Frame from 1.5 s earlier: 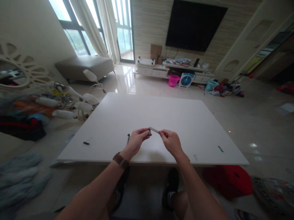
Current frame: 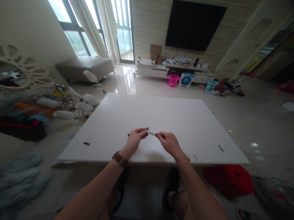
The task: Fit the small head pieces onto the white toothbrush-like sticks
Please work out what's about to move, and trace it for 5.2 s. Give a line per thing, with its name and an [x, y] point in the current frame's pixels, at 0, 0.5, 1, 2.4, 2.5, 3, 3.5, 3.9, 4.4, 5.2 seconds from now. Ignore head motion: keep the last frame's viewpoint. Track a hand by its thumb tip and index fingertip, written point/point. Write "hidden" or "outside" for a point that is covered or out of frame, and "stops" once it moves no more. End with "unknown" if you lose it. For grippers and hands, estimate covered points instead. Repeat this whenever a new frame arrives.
white toothbrush-like stick: [153, 134] [154, 134] [153, 138] [152, 139] [153, 137] [154, 133] [159, 129] stops
right hand: [157, 134]/[158, 142] [157, 134]/[159, 142] [157, 136]/[160, 143] [156, 137]/[158, 143] [157, 136]/[158, 142] [158, 134]/[161, 142] [162, 130]/[162, 136] stops

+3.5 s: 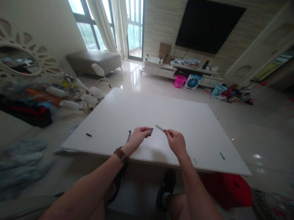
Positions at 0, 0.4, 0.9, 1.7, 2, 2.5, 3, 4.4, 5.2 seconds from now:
white toothbrush-like stick: [162, 129] [162, 129] [159, 131] [160, 130] [161, 129] [156, 133] [160, 129] [154, 139] [160, 141]
right hand: [165, 130]/[164, 136] [164, 131]/[163, 137] [163, 132]/[163, 138] [164, 131]/[164, 138] [164, 131]/[164, 137] [162, 132]/[161, 138] [163, 131]/[162, 136] [159, 137]/[160, 144] [163, 144]/[160, 143]

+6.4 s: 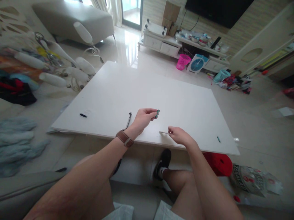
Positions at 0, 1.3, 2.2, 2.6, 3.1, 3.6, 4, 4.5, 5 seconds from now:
white toothbrush-like stick: [166, 133] [158, 132] [150, 147] [149, 149] [149, 149] [148, 150] [148, 148] [152, 134] [147, 144]
left hand: [158, 113]/[159, 113] [158, 113]/[159, 113] [158, 113]/[159, 113] [158, 113]/[159, 113] [158, 114]/[159, 113] [161, 118]/[161, 117] [162, 116]/[160, 115] [159, 112]/[155, 111] [160, 113]/[157, 112]
right hand: [169, 136]/[167, 136] [161, 135]/[159, 135] [156, 148]/[154, 148] [156, 149]/[152, 149] [156, 150]/[152, 149] [155, 151]/[151, 150] [154, 150]/[150, 149] [157, 136]/[157, 137] [152, 142]/[154, 144]

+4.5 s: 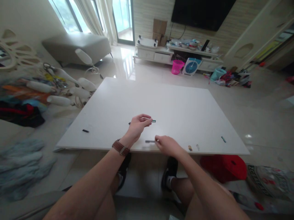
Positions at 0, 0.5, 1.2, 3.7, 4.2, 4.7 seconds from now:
white toothbrush-like stick: [153, 141] [148, 152] [164, 127] [166, 121] [167, 121] [182, 117]
green-edged razor head: [153, 121] [155, 121] [152, 118] [161, 124] [163, 124] [178, 117]
right hand: [157, 143]/[157, 144] [153, 150]/[155, 151] [165, 132]/[165, 135] [160, 125]/[160, 127] [160, 124]/[161, 126] [176, 118]/[175, 120]

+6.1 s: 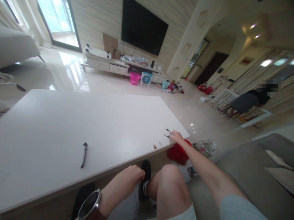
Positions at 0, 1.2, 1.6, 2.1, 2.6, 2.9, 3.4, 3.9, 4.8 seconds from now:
white toothbrush-like stick: [170, 133] [166, 121] [98, 152] [104, 148] [116, 135] [124, 127] [118, 125] [118, 128] [116, 130]
green-edged razor head: [168, 136] hidden [175, 131] stops
black razor head: outside outside [20, 171] [61, 155] [100, 139] [115, 138] [113, 135] [114, 138] [111, 135]
left hand: [138, 178]/[142, 184] [117, 150]/[114, 148] [21, 164]/[11, 159] [11, 172]/outside [108, 136]/[105, 136] [119, 139]/[117, 137] [117, 137]/[115, 137] [116, 137]/[113, 139] [111, 133]/[111, 135]
right hand: [170, 136]/[170, 135] [165, 124]/[165, 124] [104, 152]/[104, 158] [112, 149]/[107, 151] unknown

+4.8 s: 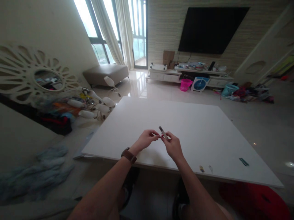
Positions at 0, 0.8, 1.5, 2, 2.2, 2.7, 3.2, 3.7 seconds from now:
white toothbrush-like stick: [164, 134] [171, 133] [170, 134] [165, 138] [163, 137] [164, 135] [169, 142] [167, 144]
black razor head: [160, 137] [167, 136] [165, 139] [162, 144] [159, 141] [159, 140] stops
black and silver razor handle: [140, 144] [140, 144] [140, 144] [140, 143] [141, 141] [152, 136] stops
left hand: [160, 135]/[159, 137] [112, 140]/[113, 137] [148, 129]/[146, 136] [143, 144]/[139, 141] [142, 144]/[141, 144] [158, 137]/[156, 139] [155, 135]/[154, 137] [158, 136]/[156, 139]
right hand: [162, 136]/[161, 137] [169, 136]/[169, 137] [166, 138]/[167, 139] [163, 143]/[164, 144] [161, 141]/[161, 143] [160, 139]/[161, 141] [171, 145]/[170, 145] [169, 146]/[169, 148]

